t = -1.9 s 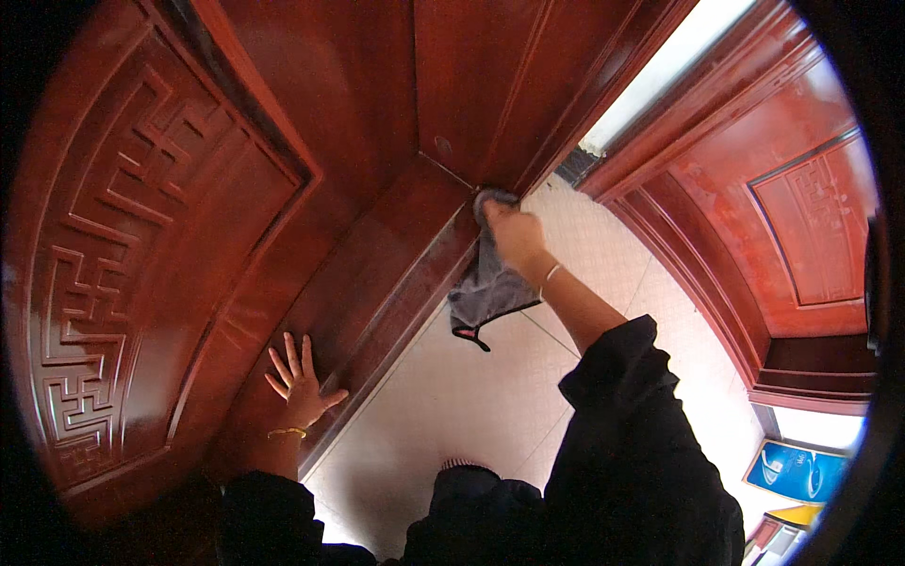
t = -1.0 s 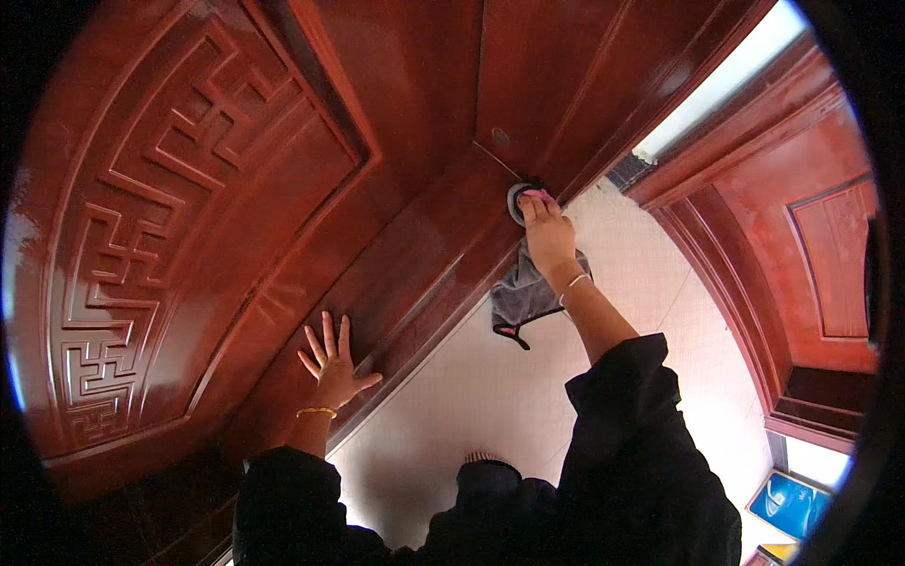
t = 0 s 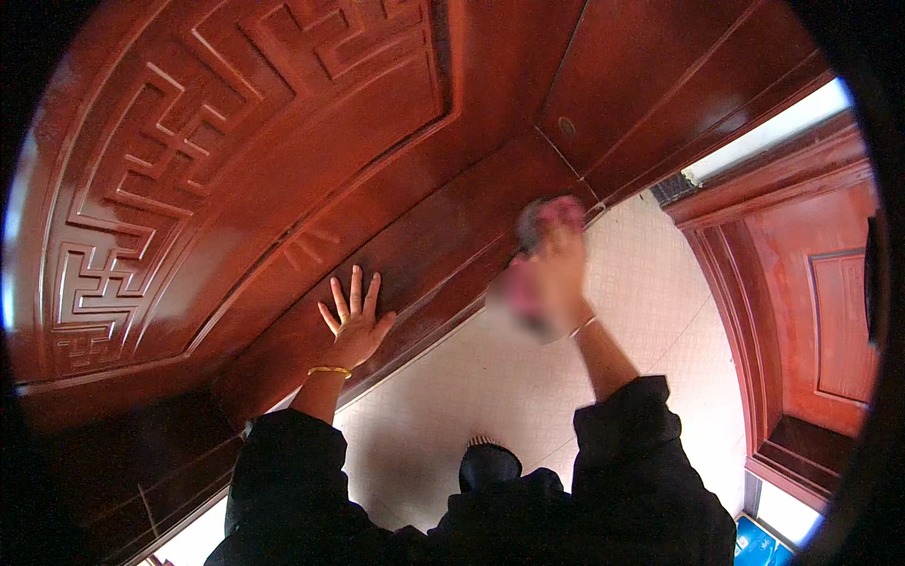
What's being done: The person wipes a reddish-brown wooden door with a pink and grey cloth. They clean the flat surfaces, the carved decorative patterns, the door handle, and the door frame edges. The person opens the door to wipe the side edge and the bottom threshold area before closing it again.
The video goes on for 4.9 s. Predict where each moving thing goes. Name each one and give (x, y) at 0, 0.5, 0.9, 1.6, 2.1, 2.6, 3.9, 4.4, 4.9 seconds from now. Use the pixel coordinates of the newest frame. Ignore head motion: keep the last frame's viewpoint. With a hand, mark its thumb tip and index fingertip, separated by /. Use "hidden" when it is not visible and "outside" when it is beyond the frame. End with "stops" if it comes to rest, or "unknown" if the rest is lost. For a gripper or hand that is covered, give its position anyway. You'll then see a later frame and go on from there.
pink and grey cloth: (537, 262) (563, 251) (502, 284) (430, 376) (396, 410) (364, 444) (325, 455) (323, 465) (324, 463)
right hand: (533, 256)/(538, 226) (556, 229)/(563, 200) (468, 299)/(471, 269) (424, 358)/(414, 334) (379, 351)/(371, 337) (376, 391)/(359, 371) (283, 425)/(267, 421) (271, 430)/(260, 427) (273, 434)/(259, 428)

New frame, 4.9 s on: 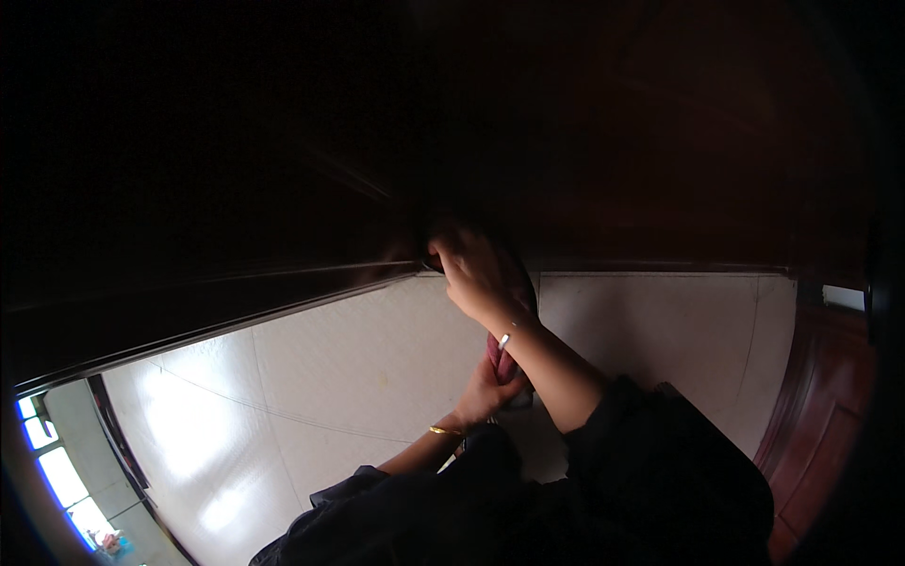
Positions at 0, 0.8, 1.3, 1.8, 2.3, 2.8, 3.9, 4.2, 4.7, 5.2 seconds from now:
pink and grey cloth: (506, 328) (530, 310) (523, 321) (502, 317) (503, 333) (514, 329) (508, 338) (581, 339) (493, 347) (593, 333)
left hand: (529, 376)/(519, 332) (541, 387)/(538, 341) (527, 404)/(528, 356) (518, 397)/(514, 351) (527, 394)/(524, 350) (532, 401)/(534, 356) (519, 391)/(515, 344) (557, 407)/(576, 363) (493, 417)/(516, 363) (582, 384)/(608, 334)
right hand: (449, 258)/(434, 239) (496, 269)/(484, 236) (489, 289)/(480, 268) (467, 293)/(452, 270) (477, 297)/(464, 290) (472, 294)/(468, 283) (470, 297)/(456, 279) (559, 299)/(553, 281) (464, 304)/(461, 286) (595, 300)/(589, 287)

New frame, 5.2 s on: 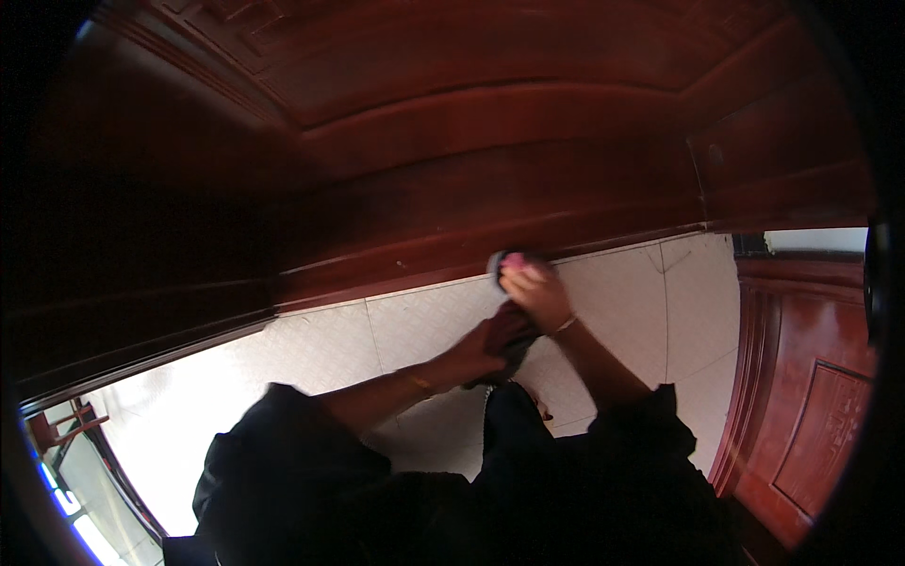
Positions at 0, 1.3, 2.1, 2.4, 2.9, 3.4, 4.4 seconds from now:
pink and grey cloth: (512, 320) (520, 327) (594, 273) (629, 247) (643, 235) (653, 235) (657, 237)
left hand: (501, 367)/(523, 319) (492, 323)/(497, 316) (590, 312)/(592, 269) (525, 291)/(552, 258) (499, 271)/(532, 216) (492, 269)/(525, 215) (491, 269)/(523, 217)
right hand: (514, 289)/(506, 279) (543, 302)/(537, 292) (614, 262)/(616, 244) (643, 250)/(649, 233) (664, 246)/(676, 229) (678, 241)/(688, 227) (686, 240)/(696, 228)

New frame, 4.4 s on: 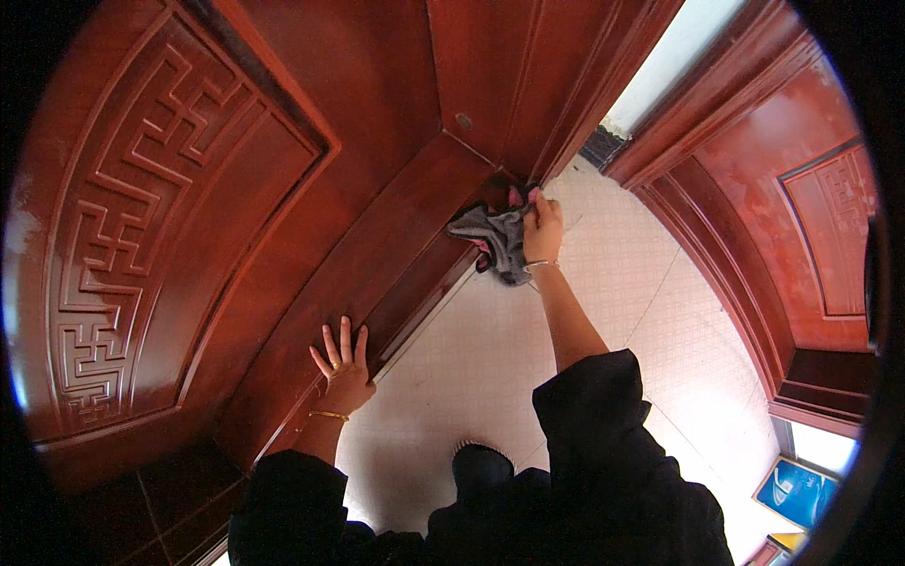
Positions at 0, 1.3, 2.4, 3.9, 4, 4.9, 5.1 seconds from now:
pink and grey cloth: (496, 236) (496, 245) (494, 244) (481, 246) (479, 244) (522, 207) (522, 225)
right hand: (528, 211)/(531, 190) (525, 221)/(528, 195) (524, 222)/(527, 193) (497, 193)/(504, 174) (498, 195)/(505, 175) (563, 174)/(572, 165) (546, 186)/(559, 174)

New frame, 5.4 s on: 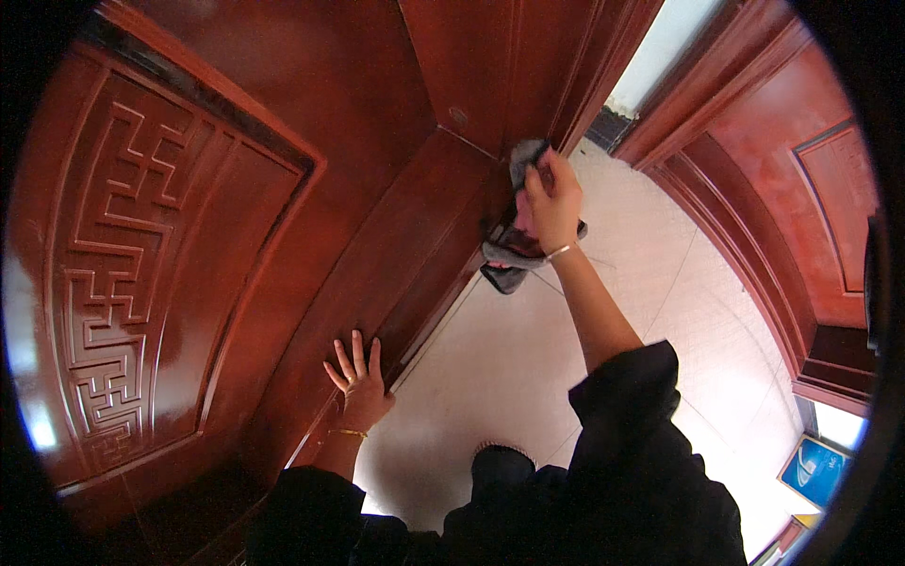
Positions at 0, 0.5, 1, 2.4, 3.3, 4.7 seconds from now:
pink and grey cloth: (523, 226) (519, 238) (393, 390) (349, 445) (321, 482) (290, 410)
left hand: (391, 396)/(372, 340) (396, 395)/(379, 341) (426, 384)/(397, 344) (358, 464)/(360, 453) (309, 516)/(307, 487) outside
right hand: (532, 169)/(540, 158) (494, 198)/(501, 162) (399, 370)/(383, 337) (317, 416)/(304, 411) (367, 474)/(319, 414) (310, 432)/(286, 414)

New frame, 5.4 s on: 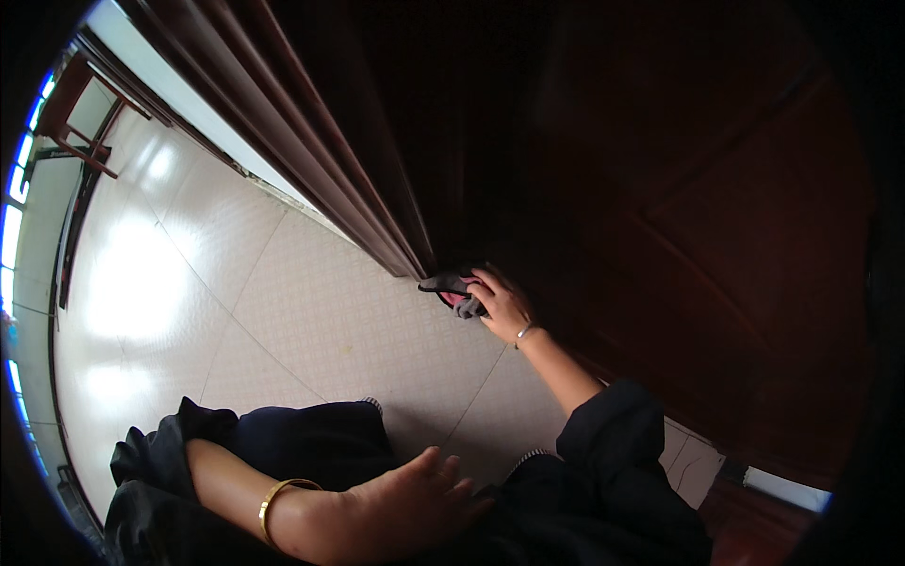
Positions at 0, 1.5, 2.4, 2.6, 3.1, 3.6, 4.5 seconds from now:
pink and grey cloth: (460, 293) (409, 177) (511, 165) (498, 238) (606, 338) (678, 427) hidden
left hand: (427, 529)/(487, 508) (409, 429)/(448, 423) (400, 467)/(432, 456) (411, 467)/(442, 458) (424, 502)/(457, 494) outside unknown
right hand: (481, 311)/(467, 295) (355, 198)/(385, 171) (493, 179)/(533, 146) (477, 231)/(491, 212) (593, 346)/(609, 328) (681, 422)/(688, 406) unknown

